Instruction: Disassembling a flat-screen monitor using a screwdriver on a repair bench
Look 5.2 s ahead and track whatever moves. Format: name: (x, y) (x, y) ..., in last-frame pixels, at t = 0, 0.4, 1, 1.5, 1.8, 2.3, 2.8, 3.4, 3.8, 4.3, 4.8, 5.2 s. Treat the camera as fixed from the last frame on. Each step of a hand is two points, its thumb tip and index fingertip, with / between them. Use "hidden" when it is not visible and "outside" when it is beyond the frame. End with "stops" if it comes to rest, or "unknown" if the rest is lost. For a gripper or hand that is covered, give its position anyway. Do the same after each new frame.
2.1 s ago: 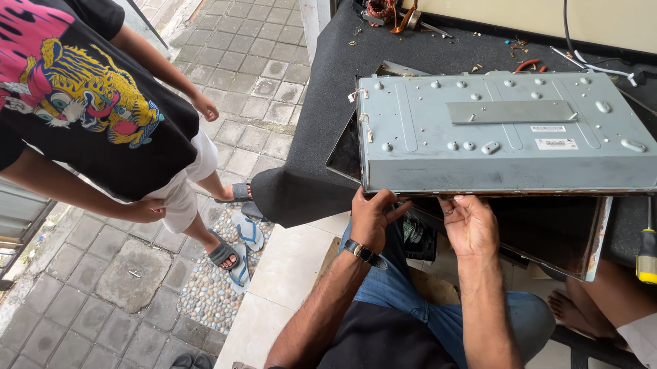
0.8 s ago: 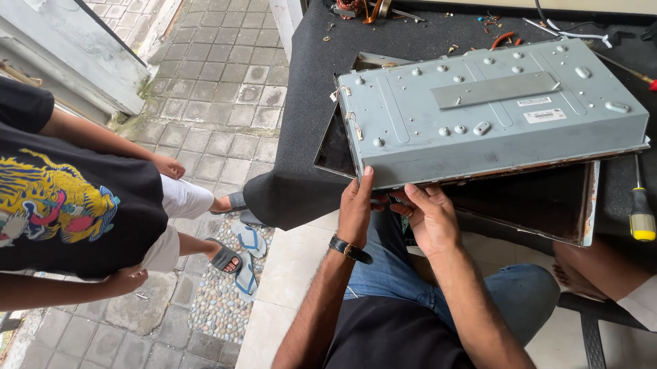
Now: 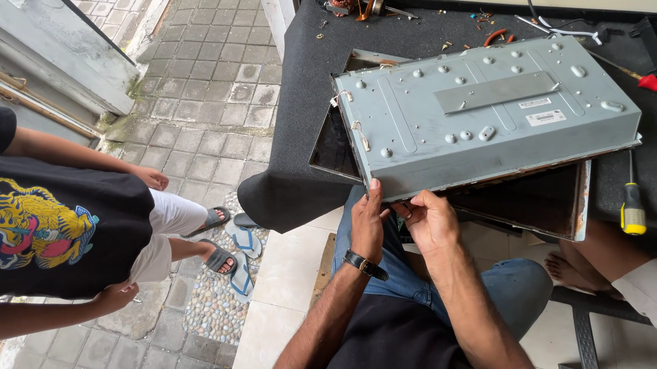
grey metal-backed monitor panel: (489, 113) (488, 114) (490, 115) (488, 115) (485, 115) (485, 115) (488, 114) (482, 118) (481, 121) (484, 120) (481, 120) (476, 122)
yellow and black screwdriver: (631, 191) (631, 191) (631, 191) (631, 191) (631, 191) (631, 191) (631, 191) (631, 191) (633, 195) (652, 224) (589, 273) (503, 217)
left hand: (379, 181)/(391, 187) (376, 180)/(389, 186) (406, 200)/(390, 193) (398, 208)/(389, 196) (398, 205)/(390, 194) (377, 195)/(376, 217) (382, 198)/(387, 214) (398, 203)/(386, 194) (396, 204)/(385, 192) (398, 203)/(387, 191) (395, 204)/(385, 186) (394, 204)/(385, 186)
right hand: (408, 198)/(415, 192) (402, 195)/(415, 185) (407, 198)/(414, 186) (404, 199)/(412, 188) (403, 198)/(411, 186) (401, 195)/(408, 183) (407, 198)/(413, 182) (405, 200)/(411, 189) (610, 202)/(621, 188) outside (643, 299)/(618, 271) (562, 225)/(538, 209)

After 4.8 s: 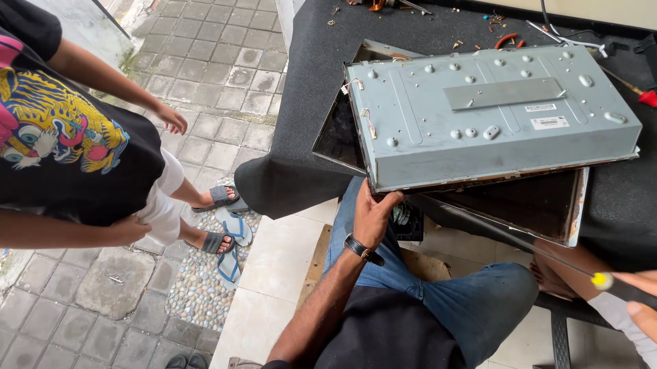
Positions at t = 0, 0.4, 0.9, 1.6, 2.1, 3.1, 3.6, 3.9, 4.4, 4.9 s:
yellow and black screwdriver: (585, 273) (512, 211) (502, 179) (468, 255) (442, 264) (492, 219) (492, 212) (498, 210) stops
left hand: (400, 194)/(391, 176) (400, 193)/(392, 175) (404, 196)/(391, 178) (376, 185)/(389, 177) (369, 173)/(391, 170) (359, 171)/(387, 167) stops
right hand: (632, 300)/(610, 273) (567, 223)/(544, 207) (558, 174)/(530, 171) (505, 283)/(499, 262) (465, 301)/(465, 276) (537, 234)/(522, 217) (535, 223)/(522, 208) (542, 223)/(525, 209) (547, 222)/(530, 209) (546, 227)/(531, 206)

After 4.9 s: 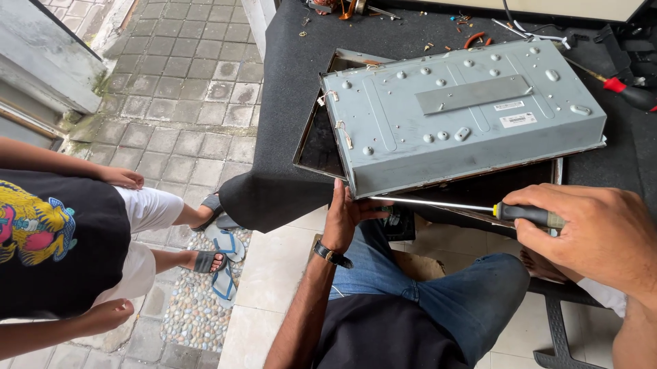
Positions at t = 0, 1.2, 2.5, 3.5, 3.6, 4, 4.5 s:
yellow and black screwdriver: (480, 208) (445, 168) (420, 186) (422, 253) (428, 245) (422, 226) (430, 249)
left hand: (338, 181)/(372, 172) (337, 181)/(373, 173) (336, 184)/(370, 175) (346, 183)/(370, 179) (347, 182)/(373, 182) (344, 182)/(369, 183) (356, 185)/(367, 192)
right hand: (527, 219)/(511, 199) (486, 167)/(472, 158) (450, 189)/(463, 190) (452, 270)/(446, 268) (459, 258)/(453, 256) (463, 237)/(448, 235) (452, 274)/(447, 244)

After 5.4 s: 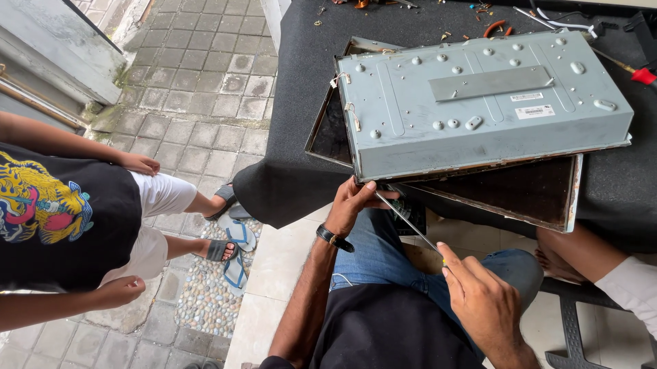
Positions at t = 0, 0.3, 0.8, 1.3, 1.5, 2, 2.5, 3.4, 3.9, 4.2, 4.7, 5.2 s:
yellow and black screwdriver: (431, 245) (431, 243) (423, 242) (435, 238) (444, 238) (441, 246) (456, 257) (458, 252) (466, 245) (494, 234) (516, 215) (512, 223)
left hand: (376, 184)/(385, 175) (374, 182)/(384, 176) (374, 180)/(382, 174) (370, 182)/(365, 186) (373, 184)/(367, 188) (378, 189)/(373, 193) (381, 189)/(376, 194) (382, 190)/(378, 193) (385, 186)/(392, 175) (387, 188)/(395, 181) (376, 189)/(389, 182) (377, 182)/(398, 179)
right hand: (450, 269)/(442, 244) (447, 266)/(440, 240) (431, 261)/(429, 239) (452, 256)/(445, 235) (464, 263)/(453, 234) (470, 279)/(456, 247) (474, 285)/(467, 251) (476, 284)/(478, 244) (498, 285)/(483, 244) (528, 262)/(501, 223) (545, 229)/(527, 205) (526, 244)/(521, 214)

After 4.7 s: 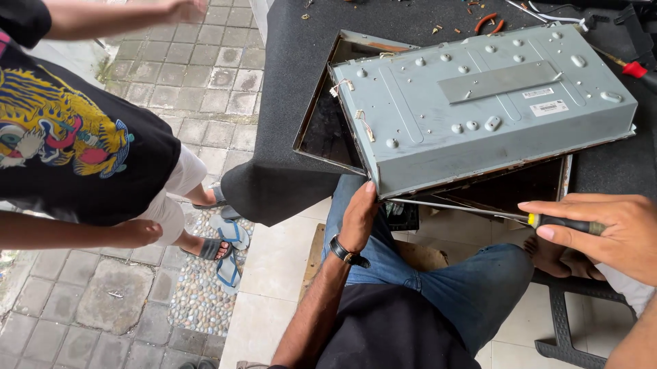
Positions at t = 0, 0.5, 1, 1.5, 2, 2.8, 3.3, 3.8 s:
grey metal-backed monitor panel: (489, 106) (488, 106) (495, 110) (502, 108) (502, 107) (496, 111) (490, 105) (493, 106)
yellow and black screwdriver: (512, 216) (509, 225) (528, 264) (526, 222) (524, 190) (506, 184) (475, 263) (481, 257)
left hand: (370, 190)/(383, 182) (371, 183)/(392, 179) (386, 188)/(379, 210) (393, 187)/(402, 201) (389, 187)/(410, 184) (382, 192)/(402, 183) (372, 179)/(394, 174) (368, 175)/(392, 172)
right hand: (542, 230)/(524, 206) (523, 246)/(518, 216) (556, 296)/(549, 258) unknown

